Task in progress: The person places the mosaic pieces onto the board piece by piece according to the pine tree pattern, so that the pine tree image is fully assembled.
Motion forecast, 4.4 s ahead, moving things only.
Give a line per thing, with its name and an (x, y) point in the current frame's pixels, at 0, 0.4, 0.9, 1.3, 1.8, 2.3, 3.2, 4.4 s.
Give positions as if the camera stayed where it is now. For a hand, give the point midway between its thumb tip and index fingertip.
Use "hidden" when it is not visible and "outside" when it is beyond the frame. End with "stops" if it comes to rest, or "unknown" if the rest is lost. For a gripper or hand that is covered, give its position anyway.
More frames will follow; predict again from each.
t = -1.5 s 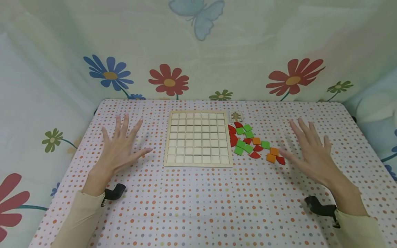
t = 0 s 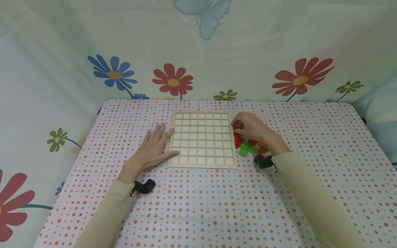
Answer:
red triangle tile: (234, 127) (235, 127) (234, 127) (234, 128) (234, 128) (227, 122) (200, 116) (201, 117)
right hand: (242, 129) (242, 128) (242, 128) (243, 129) (243, 129) (236, 122) (209, 114) (208, 116)

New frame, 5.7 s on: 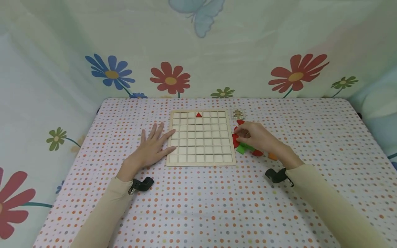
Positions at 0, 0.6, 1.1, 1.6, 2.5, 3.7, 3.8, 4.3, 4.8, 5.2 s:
red quarter-circle tile: (236, 137) (235, 137) (235, 136) (235, 136) (236, 137) (193, 121) stops
right hand: (244, 138) (242, 138) (241, 138) (241, 137) (243, 139) (202, 119) (200, 119) stops

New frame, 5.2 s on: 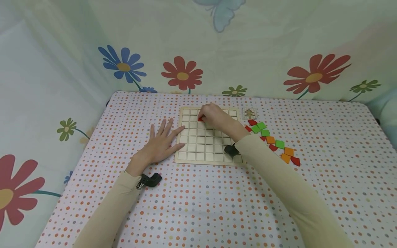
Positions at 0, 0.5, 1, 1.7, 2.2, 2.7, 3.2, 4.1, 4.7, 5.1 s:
green square tile: (253, 153) (253, 153) (253, 153) (252, 154) (252, 154) (252, 155) (230, 135) (209, 118) stops
right hand: (208, 119) (223, 144) (262, 155) (259, 156) (260, 156) (261, 157) (239, 135) (217, 116) stops

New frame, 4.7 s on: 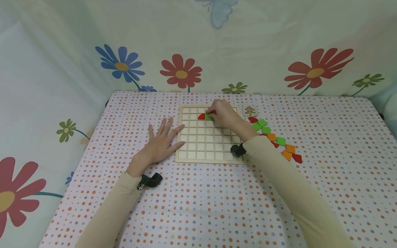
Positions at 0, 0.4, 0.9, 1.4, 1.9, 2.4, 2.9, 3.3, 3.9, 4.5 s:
red quarter-circle tile: (248, 145) (248, 145) (248, 145) (248, 145) (249, 145) (248, 143) (249, 144) (248, 137) (234, 132) (224, 123)
right hand: (217, 115) (216, 115) (222, 117) (251, 141) (256, 148) (255, 147) (254, 147) (256, 140) (243, 132) (232, 124)

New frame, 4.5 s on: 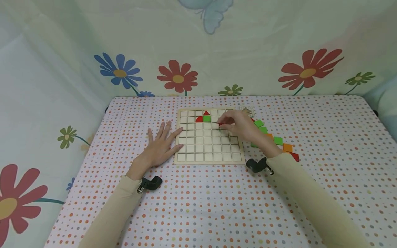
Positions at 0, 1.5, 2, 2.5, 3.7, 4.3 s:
red quarter-circle tile: (221, 125) (213, 119) stops
right hand: (228, 126) (221, 119) (222, 118) (248, 132) (252, 128) (253, 130)

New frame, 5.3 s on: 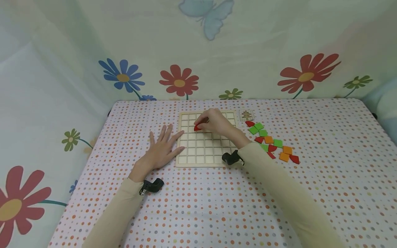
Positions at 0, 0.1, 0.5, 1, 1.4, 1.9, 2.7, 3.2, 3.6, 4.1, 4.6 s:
right hand: (206, 126) (202, 125) (200, 127) (199, 128) (200, 128) (200, 128) (229, 140) (262, 148) stops

